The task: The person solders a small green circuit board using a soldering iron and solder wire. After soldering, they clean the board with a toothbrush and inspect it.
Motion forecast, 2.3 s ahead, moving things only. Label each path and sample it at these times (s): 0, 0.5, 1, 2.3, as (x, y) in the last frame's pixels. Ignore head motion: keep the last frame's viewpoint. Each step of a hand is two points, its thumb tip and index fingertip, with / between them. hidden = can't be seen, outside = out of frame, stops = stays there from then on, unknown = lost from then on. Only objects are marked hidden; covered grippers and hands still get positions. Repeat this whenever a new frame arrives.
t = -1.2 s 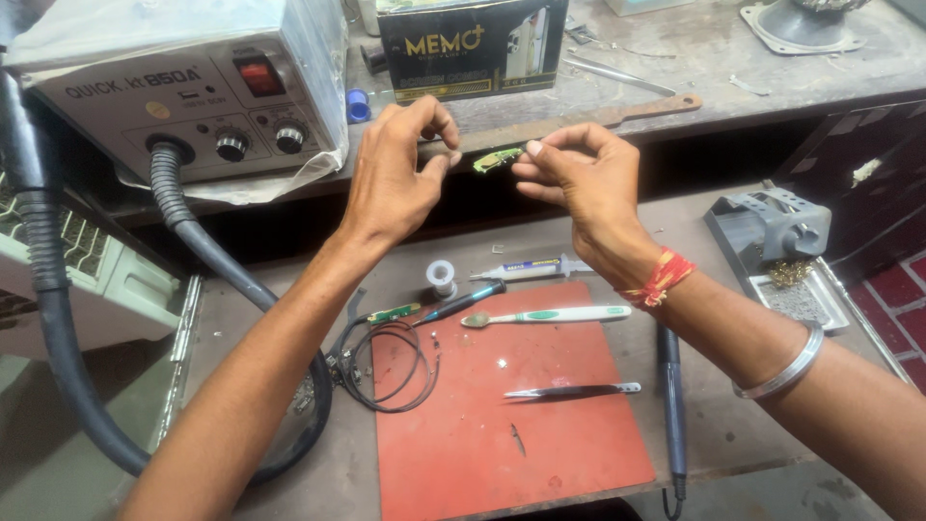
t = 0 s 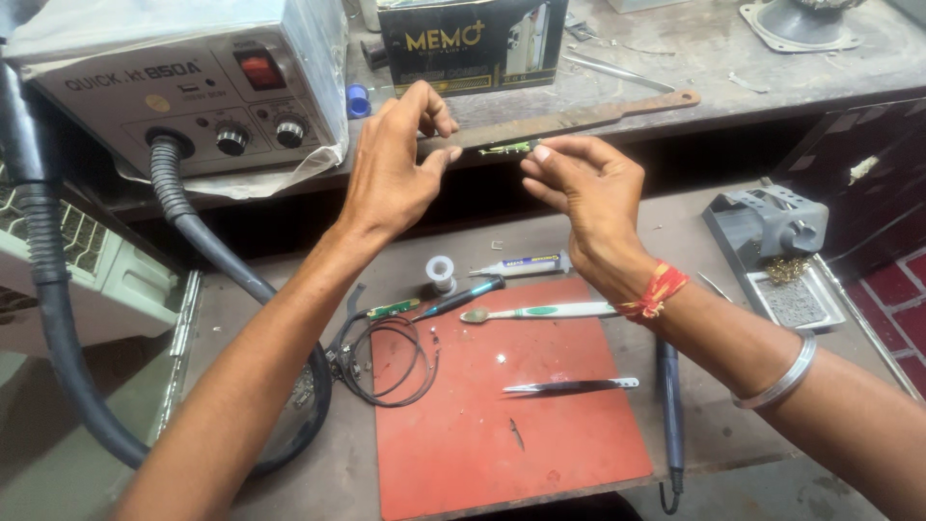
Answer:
left hand: (456, 150)/(443, 127) (456, 158)/(450, 136) (451, 161)/(456, 151) (475, 181)/(485, 170)

